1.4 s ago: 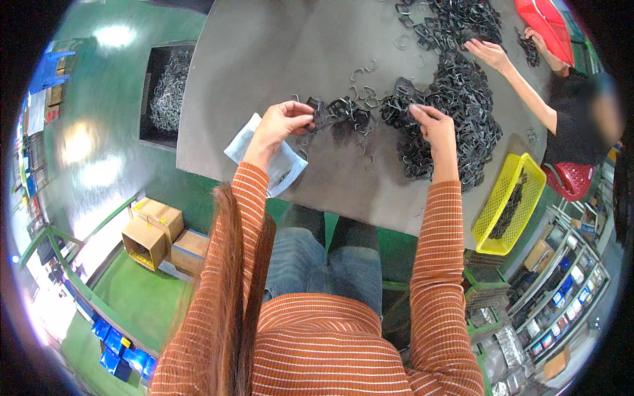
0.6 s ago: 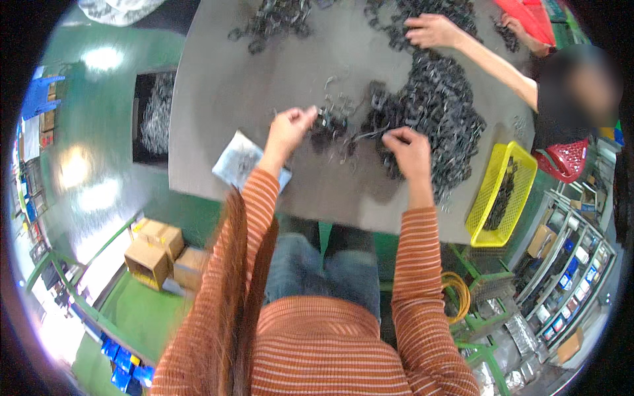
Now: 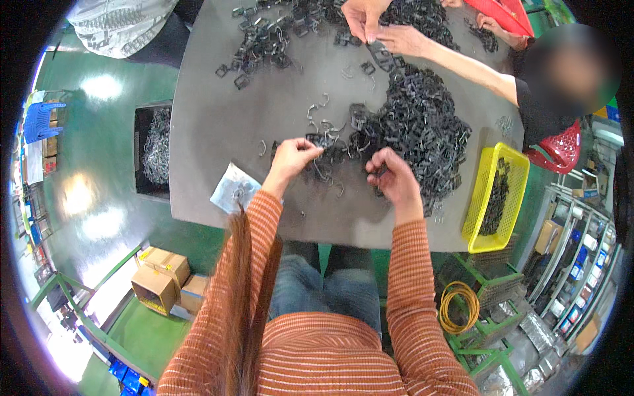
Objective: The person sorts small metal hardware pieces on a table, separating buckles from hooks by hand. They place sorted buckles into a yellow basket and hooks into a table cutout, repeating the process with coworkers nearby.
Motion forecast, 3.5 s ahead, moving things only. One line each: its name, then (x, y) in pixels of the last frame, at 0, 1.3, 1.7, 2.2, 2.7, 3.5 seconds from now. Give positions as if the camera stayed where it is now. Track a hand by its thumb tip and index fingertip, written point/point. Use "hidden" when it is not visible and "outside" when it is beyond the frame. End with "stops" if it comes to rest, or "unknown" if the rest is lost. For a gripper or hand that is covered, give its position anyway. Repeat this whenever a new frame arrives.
black buckle: hidden (505, 210) (447, 172) (199, 173) stops
heap of buckles and hooks: (416, 129) (416, 129) (416, 129) (411, 142) (411, 151) (414, 136)
handful of black buckles: (380, 172) (503, 224) (495, 215) hidden hidden hidden
left hand: (322, 151)/(317, 155) (500, 210)/(499, 204) (447, 173)/(444, 168) (194, 176)/(195, 170) (196, 181)/(190, 174) (285, 136)/(280, 132)
right hand: (388, 156)/(385, 159) (505, 216)/(503, 214) (489, 213)/(503, 204) (419, 104)/(423, 89) (423, 98)/(432, 84) (356, 140)/(362, 138)

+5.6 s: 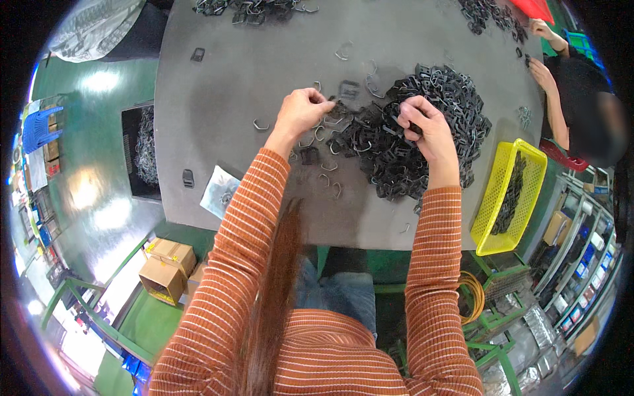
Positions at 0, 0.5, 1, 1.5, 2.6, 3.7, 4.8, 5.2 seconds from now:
handful of black buckles: (414, 125) (403, 115) (379, 105) (369, 114) (489, 211) hidden hidden hidden
handful of black buckles: (332, 103) (307, 120) (293, 129) (275, 144) (482, 193) hidden hidden hidden
handful of black buckles: hidden hidden hidden hidden hidden (357, 118) (414, 88) (377, 74)
handful of black buckles: hidden hidden hidden hidden hidden hidden (313, 87) (298, 98)
left hand: (335, 103)/(327, 107) (305, 121)/(298, 125) (288, 131)/(282, 135) (273, 138)/(266, 142) (478, 195)/(470, 186) (276, 141)/(273, 129) (314, 83)/(305, 84) (308, 75)/(311, 78)
right hand: (403, 110)/(404, 106) (392, 112)/(396, 116) (373, 98)/(370, 89) (360, 106)/(362, 100) (489, 200)/(491, 196) (342, 115)/(347, 108) (412, 73)/(405, 70) (374, 76)/(387, 73)

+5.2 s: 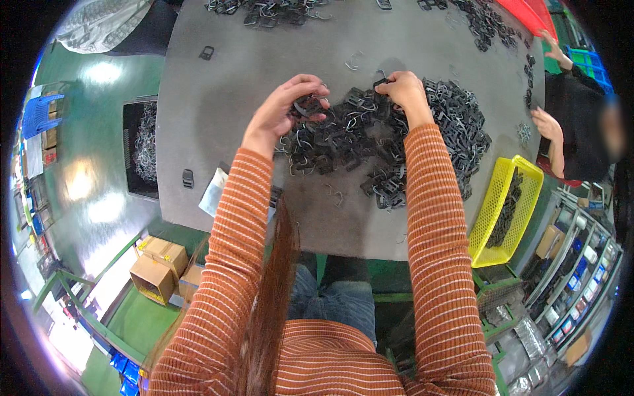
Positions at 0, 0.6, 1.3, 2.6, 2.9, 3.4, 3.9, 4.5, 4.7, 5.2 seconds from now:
handful of black buckles: (384, 85) (410, 150) (395, 157) (324, 187) (429, 203) (495, 246) hidden hidden hidden hidden
handful of black buckles: (307, 105) (309, 111) (311, 128) (255, 173) (323, 192) (484, 238) (491, 235) hidden hidden hidden
left hand: (319, 83)/(321, 85) (322, 98)/(321, 98) (321, 127)/(315, 115) (265, 166)/(267, 160) (330, 179)/(333, 176) (493, 231)/(490, 231) (503, 231)/(500, 231) (448, 188)/(448, 175) (299, 171)/(292, 160) (256, 147)/(246, 133)
right hand: (381, 87)/(395, 85) (406, 131)/(405, 132) (380, 160)/(383, 154) (324, 195)/(335, 183) (424, 208)/(431, 192) (502, 233)/(505, 219) (500, 238)/(498, 232) (463, 220)/(465, 213) (385, 187)/(387, 179) (296, 137)/(303, 130)

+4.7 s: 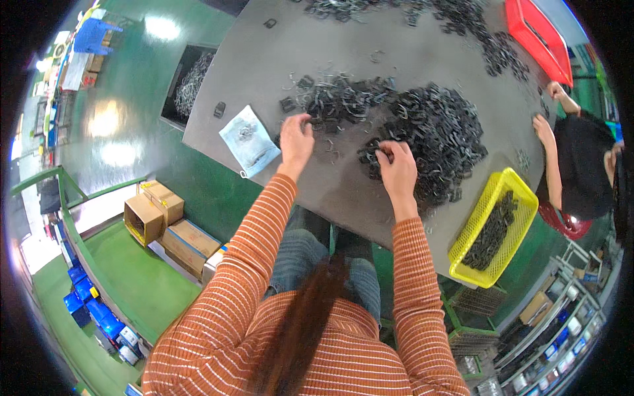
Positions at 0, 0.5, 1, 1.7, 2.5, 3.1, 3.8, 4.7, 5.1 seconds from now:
handful of black buckles: hidden hidden (372, 126) (376, 131) (375, 126) (376, 130) (380, 132) (371, 105) (387, 131)
handful of black buckles: hidden hidden (276, 99) (287, 102) (323, 104) (301, 93) (330, 105) (304, 106) (303, 109)
left hand: (313, 125)/(310, 115) (285, 101)/(282, 88) (278, 91)/(284, 90) (288, 95)/(292, 95) (327, 109)/(321, 102) (303, 87)/(297, 97) (338, 109)/(330, 98) (309, 103)/(309, 103) (310, 102)/(311, 105)
right hand: (380, 154)/(383, 148) (319, 97)/(326, 95) (371, 120)/(374, 119) (374, 121)/(376, 122) (376, 120)/(376, 119) (377, 115)/(379, 124) (385, 118)/(381, 116) (366, 100)/(370, 98) (386, 120)/(384, 126)

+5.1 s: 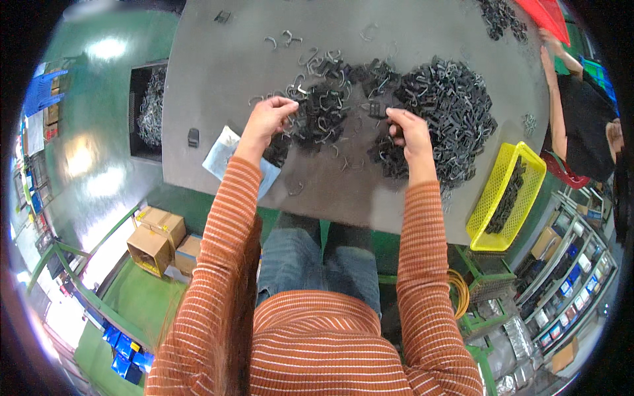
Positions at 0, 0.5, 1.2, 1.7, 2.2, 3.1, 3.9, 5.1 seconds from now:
handful of black buckles: (392, 123) (412, 129) (350, 97) (402, 146) (495, 222) hidden hidden hidden
handful of black buckles: (289, 116) (334, 65) (273, 100) (311, 97) (500, 192) hidden hidden hidden
handful of black buckles: hidden hidden hidden hidden hidden (376, 67) (397, 78) (406, 102)
handful of black buckles: hidden hidden hidden hidden hidden (355, 72) (372, 89) (315, 83)
left hand: (296, 106)/(296, 108) (341, 68)/(329, 61) (287, 78)/(289, 83) (316, 91)/(307, 91) (500, 188)/(492, 181) (356, 74)/(348, 65) (367, 95)/(360, 82) (321, 79)/(312, 71)
right hand: (390, 111)/(387, 116) (428, 115)/(413, 118) (352, 98)/(354, 95) (390, 127)/(392, 130) (502, 207)/(500, 207) (385, 70)/(388, 60) (396, 79)/(404, 77) (402, 94)/(407, 96)

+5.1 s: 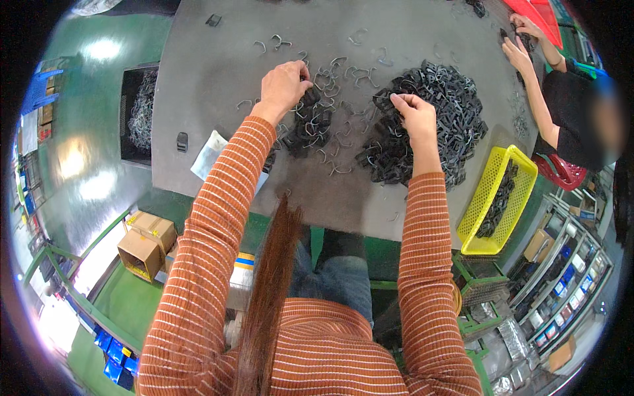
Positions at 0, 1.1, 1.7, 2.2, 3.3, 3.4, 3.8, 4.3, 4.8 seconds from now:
handful of black buckles: (396, 107) (402, 138) (396, 141) (392, 141) (370, 141) (381, 143) (349, 121) (378, 130) (392, 122)
handful of black buckles: (305, 87) (274, 104) (277, 105) (305, 130) (340, 125) (312, 94) (307, 92) (285, 127) (279, 121)
left hand: (311, 84)/(303, 75) (279, 104)/(263, 95) (278, 88)/(284, 94) (320, 109)/(326, 114) (343, 112)/(341, 123) (322, 92)/(309, 87) (313, 92)/(305, 84) (295, 130)/(285, 121) (281, 112)/(279, 114)
right hand: (392, 99)/(397, 101) (397, 127)/(401, 130) (393, 136)/(395, 132) (388, 133)/(388, 127) (368, 137)/(365, 132) (382, 137)/(379, 131) (340, 114)/(347, 120) (372, 128)/(378, 133) (387, 103)/(388, 104)

